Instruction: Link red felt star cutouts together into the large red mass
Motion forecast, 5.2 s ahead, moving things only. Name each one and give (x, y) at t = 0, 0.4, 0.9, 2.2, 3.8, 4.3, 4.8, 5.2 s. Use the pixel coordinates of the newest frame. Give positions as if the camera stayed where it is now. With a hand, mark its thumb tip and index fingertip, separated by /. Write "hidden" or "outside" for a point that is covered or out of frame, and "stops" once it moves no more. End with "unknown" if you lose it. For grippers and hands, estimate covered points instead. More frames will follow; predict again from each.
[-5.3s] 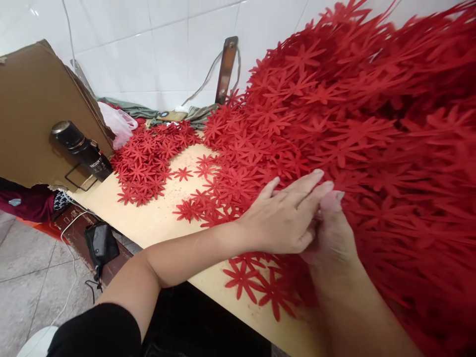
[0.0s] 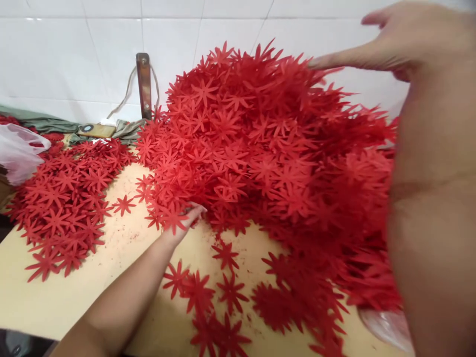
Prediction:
large mass of red felt stars: (264, 154) (259, 148) (255, 140) (221, 139) hidden (257, 152) (285, 158) (285, 158)
left hand: (204, 206)/(205, 212) (185, 203)/(187, 211) (172, 200)/(174, 221) (181, 196)/(195, 201) unknown
right hand: (315, 60)/(332, 69) (181, 219)/(153, 177) (194, 212)/(171, 180) (151, 150)/(154, 119) unknown

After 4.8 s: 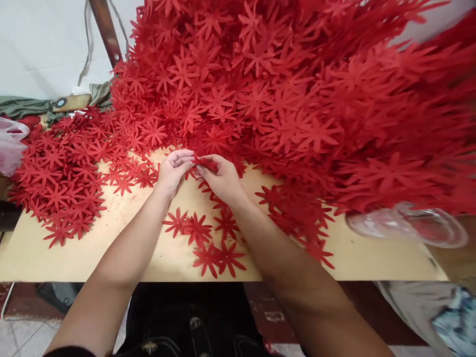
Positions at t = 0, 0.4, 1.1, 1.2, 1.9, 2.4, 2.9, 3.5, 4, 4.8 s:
small stack of red felt stars: (199, 162) (207, 157) (231, 137) (232, 137) (206, 159) (185, 162) (186, 164) (198, 168) (203, 167) (201, 176)
left hand: (199, 162)/(191, 155) (198, 156)/(193, 153) (219, 222)/(222, 191) (224, 256)/(235, 223) (206, 166)/(196, 155) (180, 159)/(173, 163) (177, 159)/(171, 164) (201, 170)/(195, 172) (206, 173)/(204, 169) (204, 170)/(196, 170)
right hand: (193, 165)/(195, 162) (207, 156)/(210, 165) (234, 137)/(238, 159) (231, 138)/(235, 158) (197, 169)/(195, 172) (211, 160)/(207, 166) (209, 164)/(211, 166) (198, 170)/(200, 173) (203, 163)/(202, 179) (188, 184)/(188, 183)

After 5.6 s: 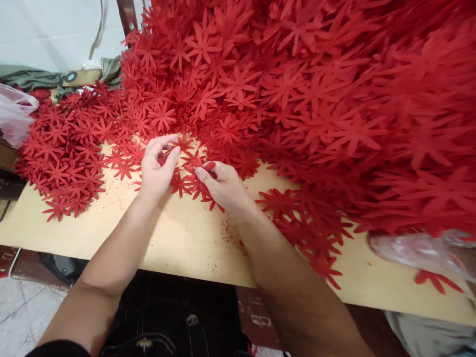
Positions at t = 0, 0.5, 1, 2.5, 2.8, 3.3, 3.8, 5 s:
small stack of red felt stars: (195, 162) (202, 167) (197, 165) (207, 161) (202, 162) (204, 159) (202, 161) (193, 162)
left hand: (183, 149)/(180, 141) (205, 166)/(205, 163) (199, 158)/(190, 161) (206, 163)/(201, 161) (200, 160)/(195, 158) (205, 162)/(199, 156) (201, 157)/(197, 161) (176, 145)/(168, 142)
right hand: (190, 167)/(199, 177) (202, 163)/(195, 176) (194, 169)/(195, 174) (200, 161)/(206, 170) (193, 170)/(197, 162) (197, 163)/(206, 175) (195, 165)/(202, 173) (190, 173)/(192, 169)

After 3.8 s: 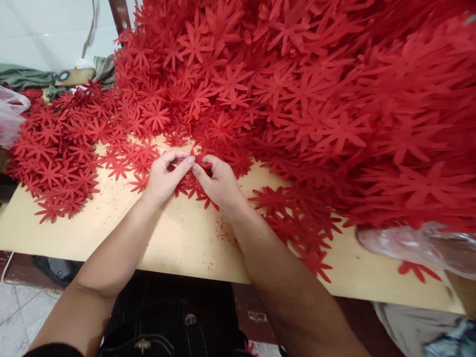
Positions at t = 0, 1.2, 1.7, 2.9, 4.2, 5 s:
small stack of red felt stars: (196, 161) (187, 162) (197, 157) (191, 161) (191, 161) (200, 151)
left hand: (195, 157)/(191, 161) (170, 145)/(163, 142) (197, 159)/(194, 154) (192, 154)/(186, 158) (192, 152)/(182, 168) (180, 151)/(175, 150)
right hand: (189, 165)/(196, 172) (185, 172)/(186, 168) (192, 159)/(200, 175) (185, 169)/(185, 173) (187, 166)/(187, 170) (204, 154)/(205, 157)

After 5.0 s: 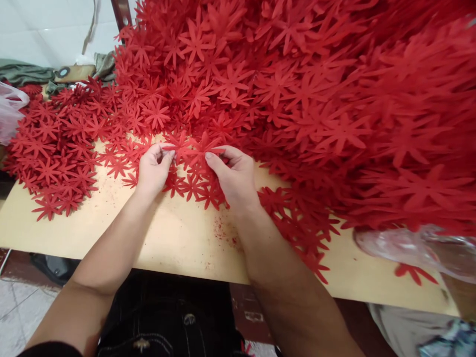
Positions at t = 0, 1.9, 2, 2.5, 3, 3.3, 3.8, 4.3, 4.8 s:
small stack of red felt stars: (199, 151) (206, 150) (196, 158) (190, 160) (185, 158) (193, 163) (203, 159) (210, 151) (194, 158)
left hand: (179, 150)/(174, 149) (179, 150)/(167, 139) (182, 149)/(175, 139) (194, 157)/(186, 160) (178, 145)/(171, 160) (198, 155)/(186, 168) (201, 166)/(191, 165) (189, 154)/(184, 143) (186, 154)/(185, 161)
right hand: (203, 153)/(204, 157) (208, 151)/(211, 154) (199, 158)/(201, 165) (191, 165)/(192, 169) (198, 155)/(199, 163) (196, 159)/(198, 163) (209, 152)/(216, 156) (212, 147)/(216, 156) (207, 151)/(207, 161)

